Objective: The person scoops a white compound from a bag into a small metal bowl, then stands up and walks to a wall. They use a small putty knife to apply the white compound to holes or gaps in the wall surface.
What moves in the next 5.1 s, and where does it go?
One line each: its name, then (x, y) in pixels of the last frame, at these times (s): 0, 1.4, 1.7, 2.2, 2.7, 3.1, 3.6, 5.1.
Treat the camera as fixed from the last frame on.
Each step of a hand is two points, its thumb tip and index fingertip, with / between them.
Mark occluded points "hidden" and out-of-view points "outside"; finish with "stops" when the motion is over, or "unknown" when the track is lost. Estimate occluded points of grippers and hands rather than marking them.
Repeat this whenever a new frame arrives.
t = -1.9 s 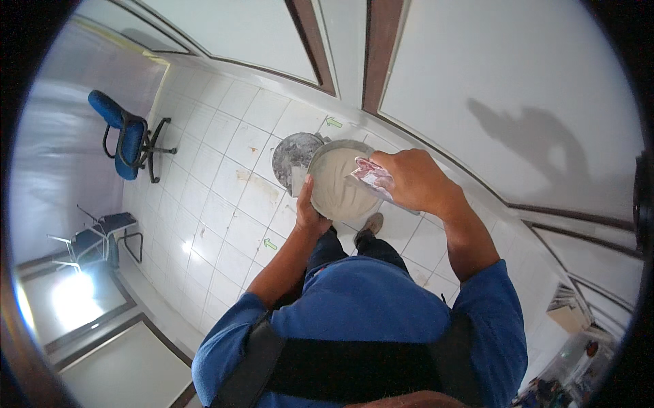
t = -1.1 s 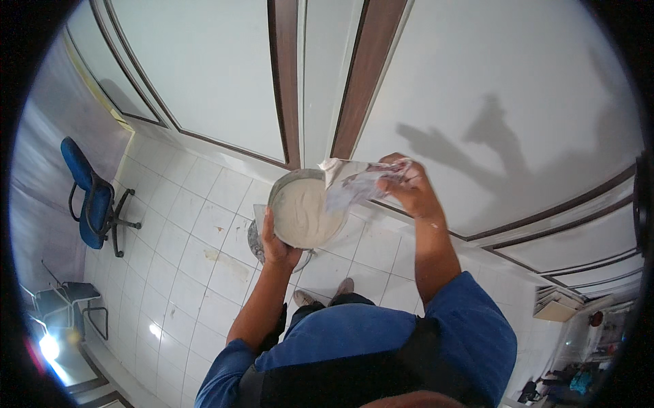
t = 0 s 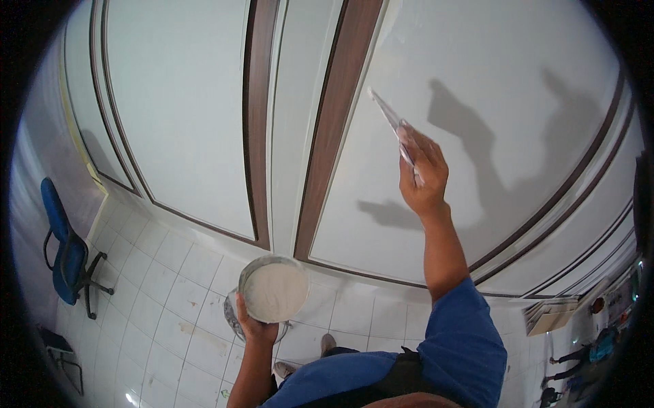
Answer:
metal bowl of white putty: (274, 290) (253, 305) (254, 306) (255, 307) (258, 300) (258, 293) stops
red and white flat putty spreader: (393, 124) (394, 122) (418, 58) (411, 52) (408, 77) (407, 87) (399, 120) (410, 71)
left hand: (236, 294)/(257, 279) (218, 319)/(234, 298) unknown
right hand: (405, 151)/(401, 130) (379, 143)/(367, 123) (404, 78)/(390, 53) (402, 68)/(385, 48) (396, 95)/(382, 74) (394, 108)/(382, 86) (384, 141)/(374, 122) (402, 88)/(386, 69)

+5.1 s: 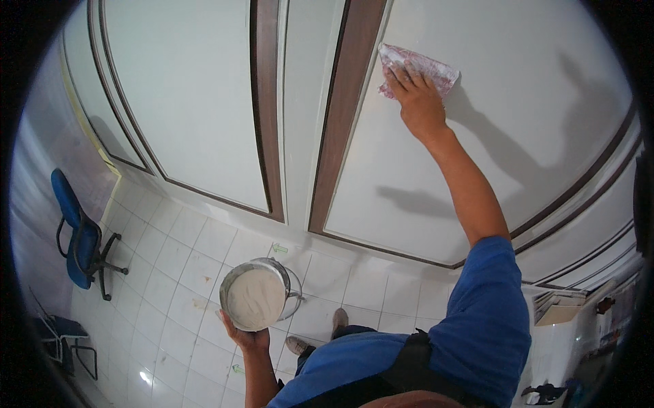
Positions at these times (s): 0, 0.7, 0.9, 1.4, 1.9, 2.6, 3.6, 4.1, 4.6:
red and white flat putty spreader: (417, 72) (400, 124) (397, 128) (390, 144) (419, 132) (458, 32) (471, 13) (446, 53) (415, 115)
right hand: (406, 92)/(388, 69) (383, 143)/(373, 123) (380, 147)/(371, 128) (374, 159)/(368, 142) (403, 152)/(396, 130) (446, 49)/(429, 22) (458, 28)/outside (436, 71)/(419, 45) (401, 132)/(392, 110)

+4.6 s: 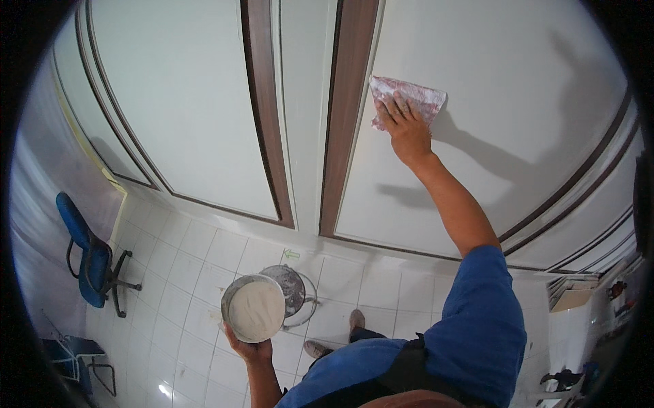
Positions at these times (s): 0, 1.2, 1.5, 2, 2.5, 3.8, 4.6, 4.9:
metal bowl of white putty: hidden (278, 297) (278, 299) (270, 302) hidden (260, 313) (269, 302) (263, 312)
red and white flat putty spreader: (406, 103) (444, 33) (443, 17) (425, 56) outside (401, 127) (375, 211) (349, 247)
right hand: (393, 123)/(380, 101) (448, 66)/(444, 35) (418, 38)/(405, 12) (406, 76)/(395, 53) outside (383, 146)/(377, 125) (364, 230)/(357, 213) (358, 256)/(351, 244)

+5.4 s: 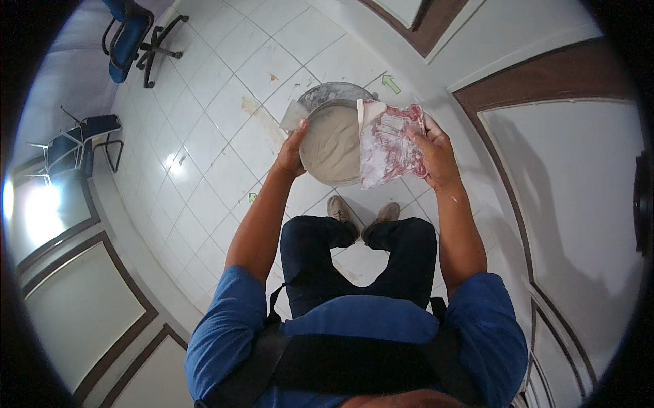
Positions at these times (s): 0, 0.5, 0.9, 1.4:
red and white flat putty spreader: (391, 143) (372, 148) (366, 149) (362, 151)
small gray putty knife: (293, 115) (302, 102) (297, 103) (103, 123)
left hand: (299, 119)/(323, 119) (326, 104)/(328, 121) (329, 114)/(318, 110) outside
right hand: (410, 127)/(404, 110) (387, 131)/(391, 125) (395, 149)/(396, 137) (418, 173)/(416, 172)

